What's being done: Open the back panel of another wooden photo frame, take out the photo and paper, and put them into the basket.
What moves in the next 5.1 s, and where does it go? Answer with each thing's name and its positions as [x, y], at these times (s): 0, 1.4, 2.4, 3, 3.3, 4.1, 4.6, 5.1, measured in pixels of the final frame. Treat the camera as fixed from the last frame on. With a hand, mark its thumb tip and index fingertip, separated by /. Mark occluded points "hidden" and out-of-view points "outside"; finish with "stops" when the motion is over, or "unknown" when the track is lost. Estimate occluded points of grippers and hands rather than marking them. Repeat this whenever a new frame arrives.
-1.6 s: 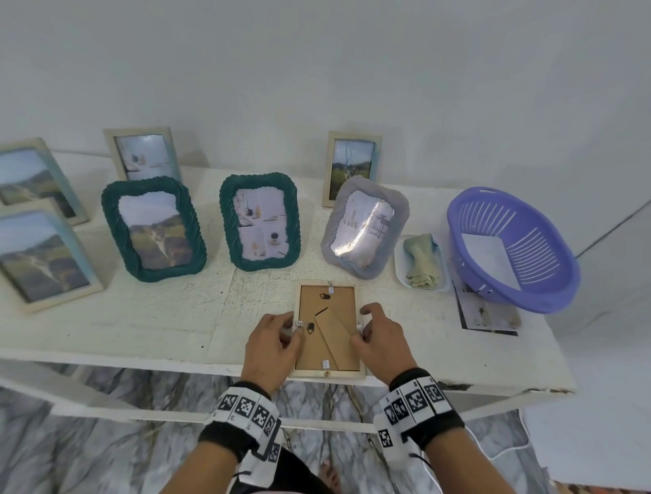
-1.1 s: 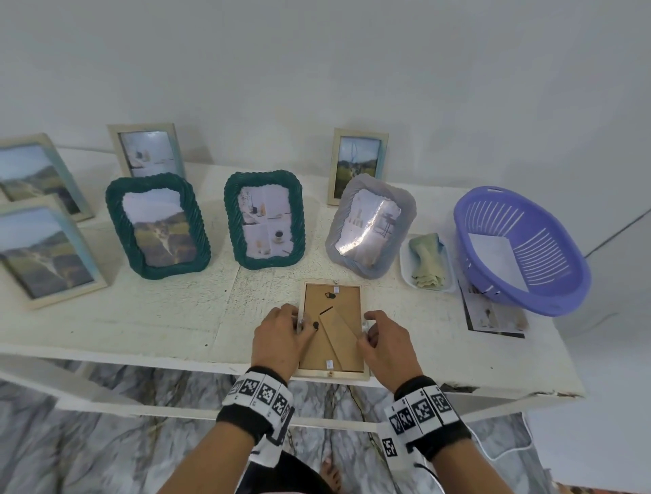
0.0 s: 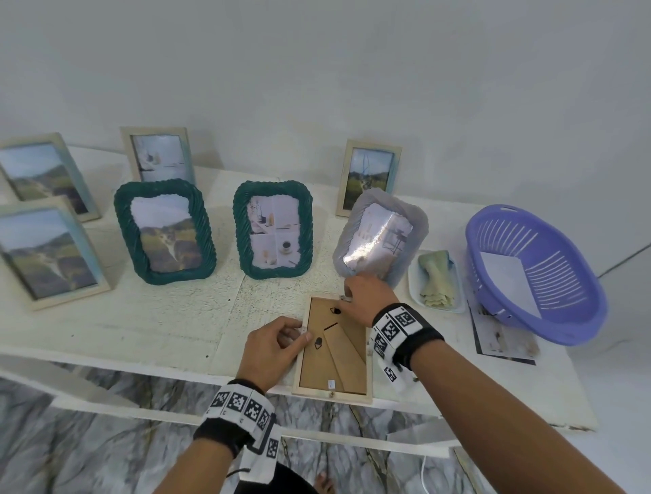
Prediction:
brown back panel with stand: [335, 346] [333, 348] [334, 345] [333, 346] [333, 346] [403, 358] [413, 365] [413, 365]
right hand: [336, 297]/[347, 292] [333, 296]/[346, 297] [326, 405]/[338, 397] [331, 402]/[323, 393] [330, 367]/[353, 356] [408, 371]/[425, 356] [358, 363]/[377, 331] [307, 384]/[332, 311]

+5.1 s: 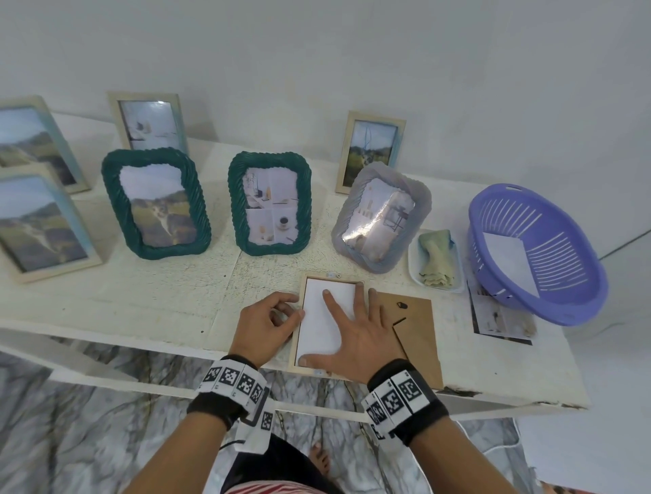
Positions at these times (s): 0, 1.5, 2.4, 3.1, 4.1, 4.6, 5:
printed collage photo: [327, 322] [340, 318] [421, 309] [509, 309] [501, 319] stops
white paper with printed front: [511, 263] [511, 263] [511, 263] [511, 263] [511, 263] [505, 271] [528, 250]
purple plastic basket: [537, 254] [537, 254] [537, 254] [570, 249] [536, 260] [545, 259] [548, 260]
left hand: [300, 312]/[298, 301] [313, 303]/[316, 290] [403, 298]/[413, 301] [495, 282]/[486, 283] [494, 263]/[476, 249] stops
right hand: [303, 360]/[330, 289] [366, 320]/[400, 274] [505, 313]/[517, 287] [581, 303]/[568, 287] [518, 232]/[514, 214] [495, 259]/[494, 238] [529, 217]/[513, 212]

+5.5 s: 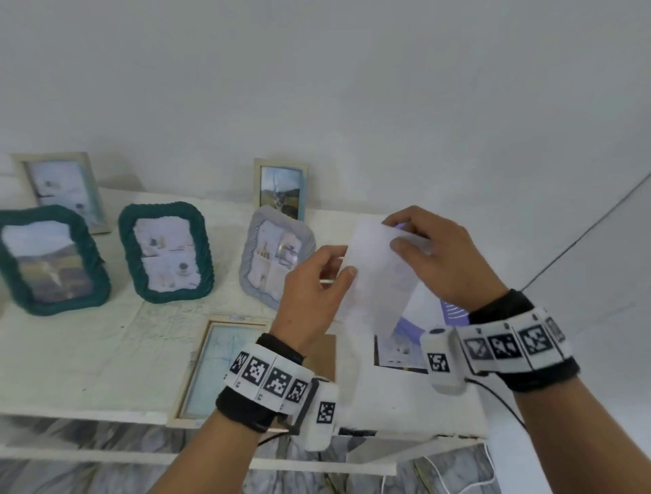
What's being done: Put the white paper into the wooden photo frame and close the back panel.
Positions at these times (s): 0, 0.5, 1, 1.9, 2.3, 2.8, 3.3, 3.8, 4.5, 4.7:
brown back panel with stand: [319, 367] [319, 367] [319, 367] [319, 367] [301, 379] [268, 364] [219, 371] stops
white paper with printed front: [380, 277] [234, 337] [227, 368] [214, 372] [215, 372] [215, 372] hidden hidden hidden hidden
left hand: [350, 267]/[353, 251] [211, 316]/[213, 308] [178, 363]/[193, 345] [180, 367]/[194, 350] [181, 369]/[195, 351] [183, 369]/[193, 350] [184, 369]/[193, 351] [184, 369]/[193, 351] [184, 368]/[191, 352] [185, 368]/[200, 358]
right hand: [398, 240]/[385, 230] [274, 335]/[271, 322] [262, 355]/[265, 342] [247, 363]/[260, 346] [291, 376]/[318, 367] [261, 364]/[290, 354] [214, 366]/[242, 356] [263, 367]/[253, 358] [253, 369]/[258, 366] [252, 368]/[258, 366]

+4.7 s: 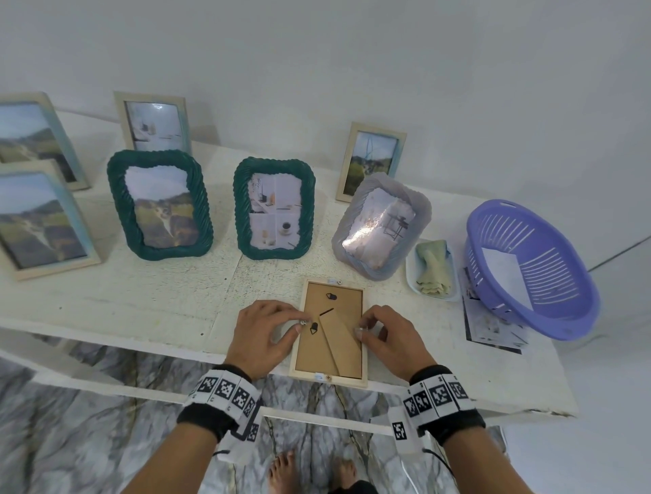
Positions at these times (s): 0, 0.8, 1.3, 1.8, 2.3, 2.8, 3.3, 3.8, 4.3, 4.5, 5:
light wooden photo frame: [332, 332] [332, 331] [331, 332] [330, 332] [328, 331] [329, 332] [329, 331] [329, 331] [330, 331] [331, 332] [366, 324]
left hand: [300, 324]/[310, 316] [300, 322]/[311, 318] [300, 321]/[310, 319] [300, 322]/[309, 316] [301, 322]/[310, 316] [301, 323]/[310, 316] [301, 323]/[310, 316] [301, 323]/[311, 316] [303, 324]/[312, 316] [303, 325]/[309, 304] [326, 303]/[344, 288]
right hand: [358, 331]/[363, 329] [340, 292]/[329, 273] [352, 293]/[330, 283] [350, 289]/[337, 264] [318, 377]/[335, 312] [317, 369]/[330, 323] [319, 370]/[328, 325] [329, 354]/[330, 325] [330, 357]/[331, 323] [346, 339]/[344, 314] [382, 305]/[377, 290]

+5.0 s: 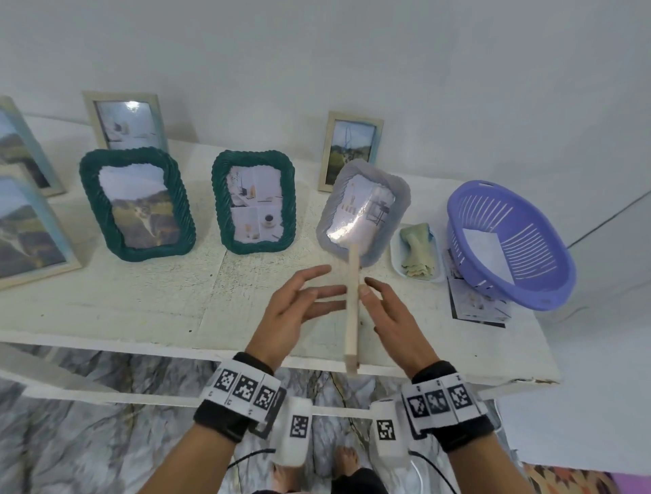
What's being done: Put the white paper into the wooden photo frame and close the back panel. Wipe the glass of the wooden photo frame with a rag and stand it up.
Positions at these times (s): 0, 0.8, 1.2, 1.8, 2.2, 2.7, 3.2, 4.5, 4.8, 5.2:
light wooden photo frame: [352, 308] [334, 314] [321, 310] [318, 310] [329, 316] [317, 313] [320, 311] [313, 311] [316, 309] [323, 308]
white paper with printed front: hidden [334, 314] [321, 310] [318, 310] [326, 316] [314, 315] stops
pale green rag: [417, 251] [417, 251] [414, 237] [426, 272] [349, 285] [315, 291] [328, 282] [320, 301] [333, 287] [313, 276]
left hand: [310, 290]/[328, 274] [300, 280]/[304, 256] [288, 281]/[290, 256] [283, 280]/[286, 253] [294, 282]/[295, 252] [283, 276]/[281, 244] [287, 278]/[281, 245] [277, 277]/[273, 244] [280, 276]/[274, 242] [282, 276]/[279, 242]
right hand: [365, 288]/[361, 275] [394, 287]/[388, 279] [409, 250]/[418, 238] [429, 280]/[434, 260] [344, 302]/[345, 282] [328, 312]/[313, 292] [338, 302]/[329, 282] [325, 321]/[315, 305] [344, 298]/[338, 288] [322, 292]/[310, 282]

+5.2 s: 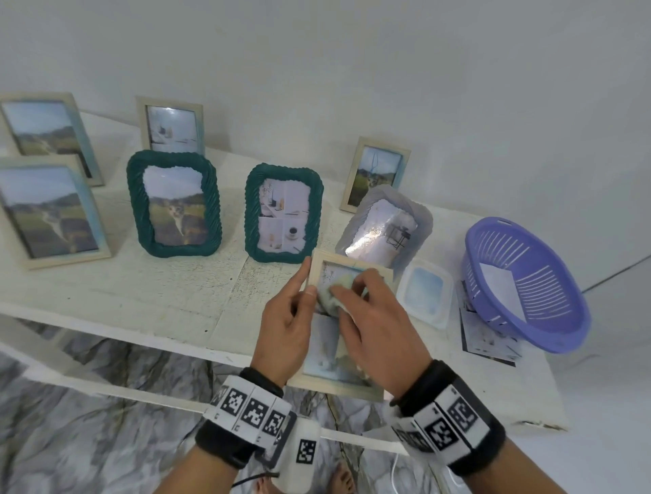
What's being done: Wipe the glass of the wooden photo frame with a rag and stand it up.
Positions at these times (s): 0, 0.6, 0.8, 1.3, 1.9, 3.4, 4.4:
light wooden photo frame: [343, 324] [328, 310] [327, 308] [324, 311] [335, 311] [317, 306] [342, 289]
white paper with printed front: [335, 325] [327, 310] [327, 308] [324, 311] [335, 311] [317, 306] hidden
pale green rag: [337, 291] [333, 329] [348, 319] [333, 346] [352, 296] [423, 277] [436, 278]
left hand: [307, 288]/[308, 255] [296, 275]/[294, 245] [295, 275]/[290, 242] [290, 276]/[288, 246] [302, 276]/[301, 245] [283, 273]/[285, 243] [357, 279]/[339, 257]
right hand: [345, 307]/[333, 297] [346, 346]/[333, 334] [358, 330]/[351, 326] [348, 360]/[329, 351] [364, 304]/[357, 296] [410, 294]/[423, 282] [347, 312]/[361, 295]

